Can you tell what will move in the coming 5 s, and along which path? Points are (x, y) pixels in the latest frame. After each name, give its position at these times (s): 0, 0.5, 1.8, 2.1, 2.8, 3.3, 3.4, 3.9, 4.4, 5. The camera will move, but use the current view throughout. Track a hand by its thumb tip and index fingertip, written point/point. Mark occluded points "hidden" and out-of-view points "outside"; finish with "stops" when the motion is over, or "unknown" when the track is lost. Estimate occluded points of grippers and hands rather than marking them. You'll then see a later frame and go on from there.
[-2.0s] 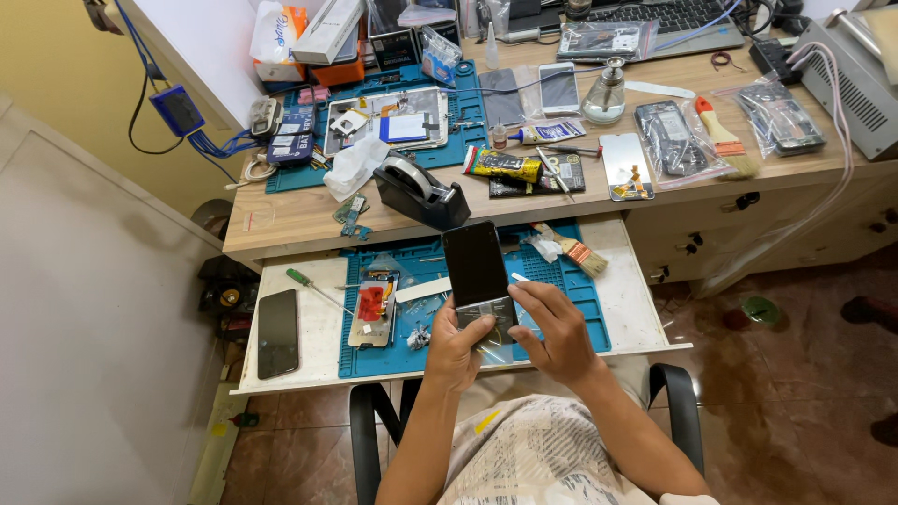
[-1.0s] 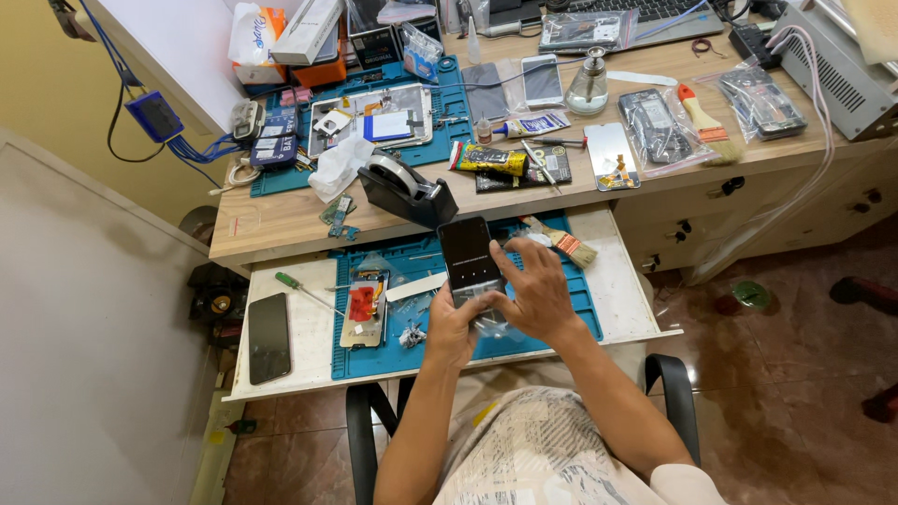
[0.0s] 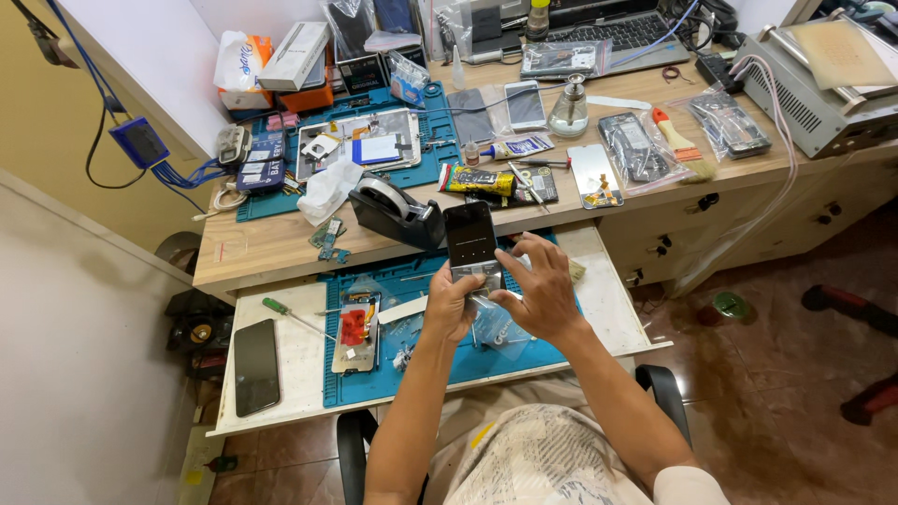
black smartphone partly in a clear plastic sleeve: (473, 250) (482, 250) (497, 268) (499, 269) (495, 263) (492, 264) (494, 266) (492, 267) (492, 269) (500, 275)
left hand: (486, 277)/(473, 259) (491, 276)/(479, 258) (507, 295)/(497, 275) (511, 293)/(504, 273) (504, 292)/(494, 275) (503, 294)/(492, 277) (503, 294)/(492, 277) (502, 293)/(491, 277) (501, 295)/(490, 277) (513, 301)/(504, 280)
right hand: (488, 298)/(498, 255) (496, 301)/(505, 258) (518, 250)/(511, 253) (527, 254)/(514, 254) (517, 298)/(516, 263) (505, 307)/(515, 262) (502, 298)/(517, 252) (514, 305)/(514, 260) (516, 311)/(513, 262) (538, 263)/(530, 233)

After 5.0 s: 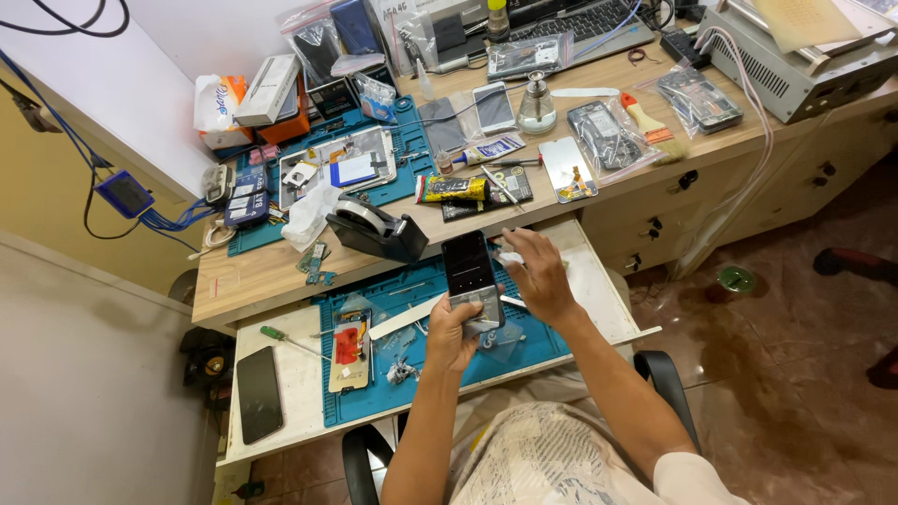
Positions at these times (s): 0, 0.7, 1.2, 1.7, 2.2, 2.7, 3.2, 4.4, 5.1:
right hand: (510, 264)/(502, 234) (500, 298)/(491, 269) (503, 297)/(497, 269) (502, 308)/(500, 274) (510, 258)/(502, 251) (515, 268)/(486, 271) (504, 279)/(482, 278) stops

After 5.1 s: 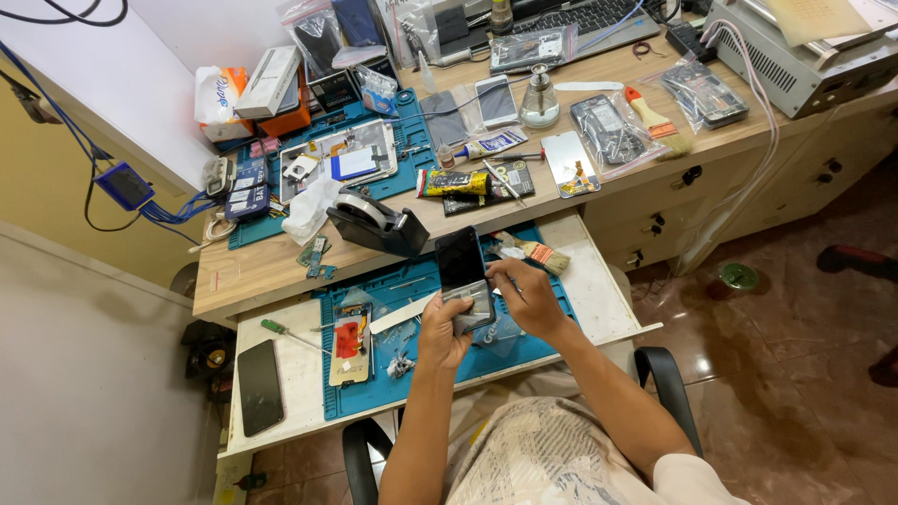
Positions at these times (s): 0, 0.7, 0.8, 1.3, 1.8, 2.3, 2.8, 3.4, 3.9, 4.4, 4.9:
black smartphone partly in a clear plastic sleeve: (464, 279) (463, 280) (465, 281) (471, 283) (470, 283) (477, 287) (495, 297) (477, 333) (473, 343) (472, 348) (478, 351)
small thin metal pry blade: (514, 283) (524, 268) (526, 266) (534, 256) (519, 255) (505, 254) (493, 272) (480, 294) (477, 292) (477, 293) hidden
left hand: (472, 300)/(464, 282) (471, 301)/(461, 287) (474, 302)/(465, 285) (484, 308)/(475, 287) (481, 306)/(471, 288) (494, 312)/(485, 294) (498, 330)/(500, 307) (441, 337)/(479, 320) (440, 348)/(464, 330) (441, 351)/(456, 352) (444, 355)/(463, 356)
right hand: (500, 272)/(489, 274) (484, 302)/(478, 262) (482, 300)/(477, 256) (513, 243)/(512, 252) (512, 267)/(494, 276) (511, 261)/(485, 260) (488, 238)/(471, 226) (498, 300)/(489, 306) (487, 313)/(488, 322) (474, 320)/(495, 329) (473, 291)/(483, 308)

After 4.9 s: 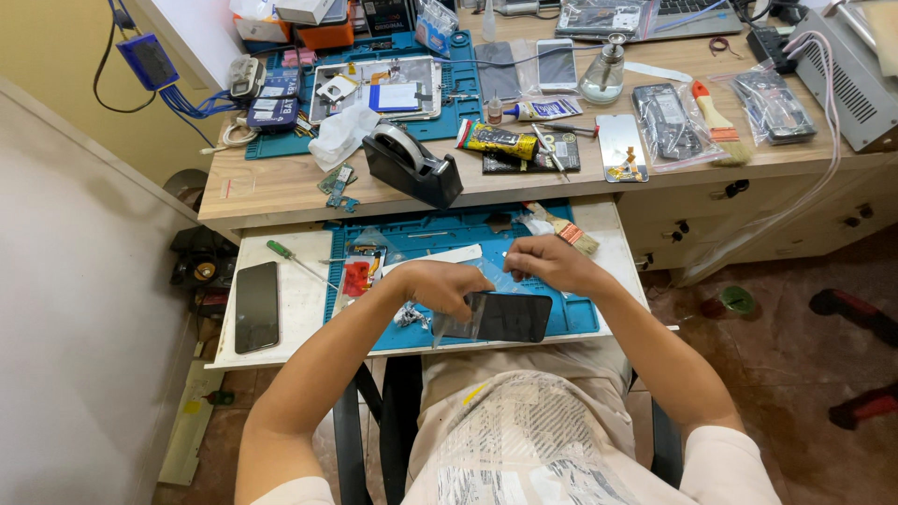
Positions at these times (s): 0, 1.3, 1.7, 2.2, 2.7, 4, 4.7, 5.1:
black smartphone partly in a clear plastic sleeve: (498, 316) (494, 310) (493, 233) (495, 234) (499, 236) (502, 297) (493, 300) (490, 303)
left hand: (464, 312)/(482, 317) (462, 308)/(481, 309) (496, 265)/(492, 245) (502, 255)/(495, 238) (508, 258)/(503, 241) (475, 306)/(494, 295) (467, 308)/(488, 296) (462, 308)/(485, 296)
right hand: (505, 254)/(510, 274) (507, 235)/(506, 238) (555, 216)/(545, 237) (531, 242)/(519, 245) (534, 245)/(523, 239) (510, 262)/(509, 270) (507, 264)/(505, 273) (498, 269)/(500, 277)

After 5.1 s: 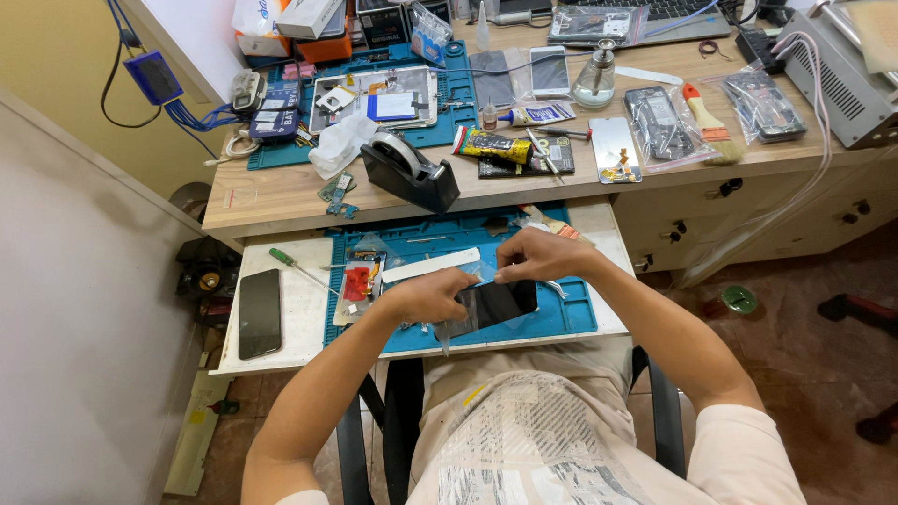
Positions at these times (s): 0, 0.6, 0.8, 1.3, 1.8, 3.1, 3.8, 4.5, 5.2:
black smartphone partly in a clear plastic sleeve: (488, 306) (481, 308) (482, 310) (485, 312) (480, 314) (504, 258) (508, 275) (505, 288) (511, 279)
left hand: (461, 311)/(483, 299) (453, 313)/(472, 289) (454, 315)/(475, 288) (460, 316)/(478, 296) (447, 319)/(472, 302) (505, 278)/(505, 262) (506, 295)/(511, 279) (515, 300)/(521, 284) (521, 292)/(526, 276)
right hand: (495, 272)/(498, 280) (501, 273)/(495, 284) (497, 279)/(497, 288) (474, 285)/(506, 285) (496, 283)/(490, 293) (539, 202)/(542, 213) (515, 231)/(490, 230) (503, 252)/(474, 252) (515, 243)/(477, 238)

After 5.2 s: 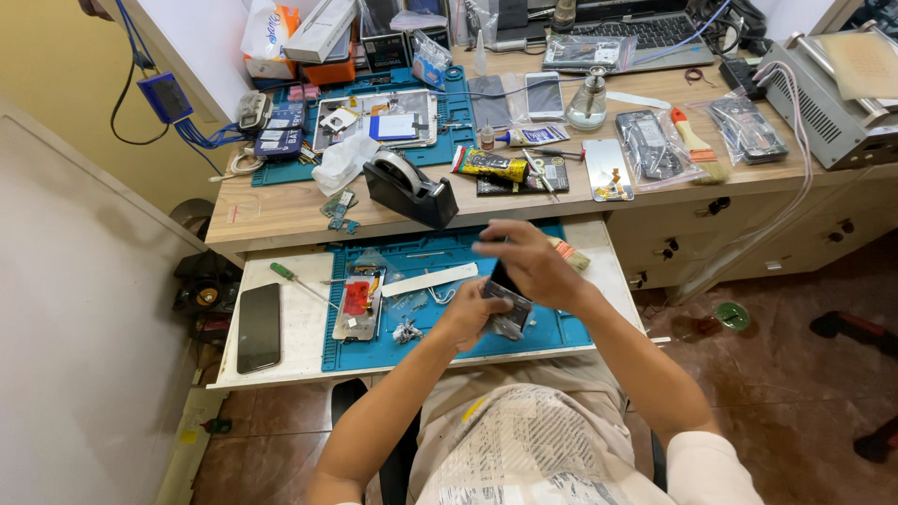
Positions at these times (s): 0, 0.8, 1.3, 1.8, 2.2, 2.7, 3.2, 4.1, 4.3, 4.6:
black smartphone partly in a clear plastic sleeve: (508, 292) (519, 281) (518, 286) (519, 290) (517, 302) (519, 297) (518, 303) (504, 277) stops
left hand: (518, 304)/(523, 289) (526, 302)/(523, 286) (523, 304)/(520, 288) (527, 305)/(524, 290) (524, 303)/(520, 288) (526, 306)/(521, 291) (527, 310)/(524, 295) (510, 296)/(506, 281) (505, 290)/(501, 277) (504, 290)/(501, 276)
right hand: (511, 257)/(476, 252) (524, 240)/(503, 245) (520, 232)/(523, 248) (528, 239)/(493, 226) (507, 276)/(484, 285) (502, 257)/(508, 258) (501, 267)/(484, 246) (562, 245)/(545, 245) (560, 248)/(547, 238) (556, 254)/(541, 245)

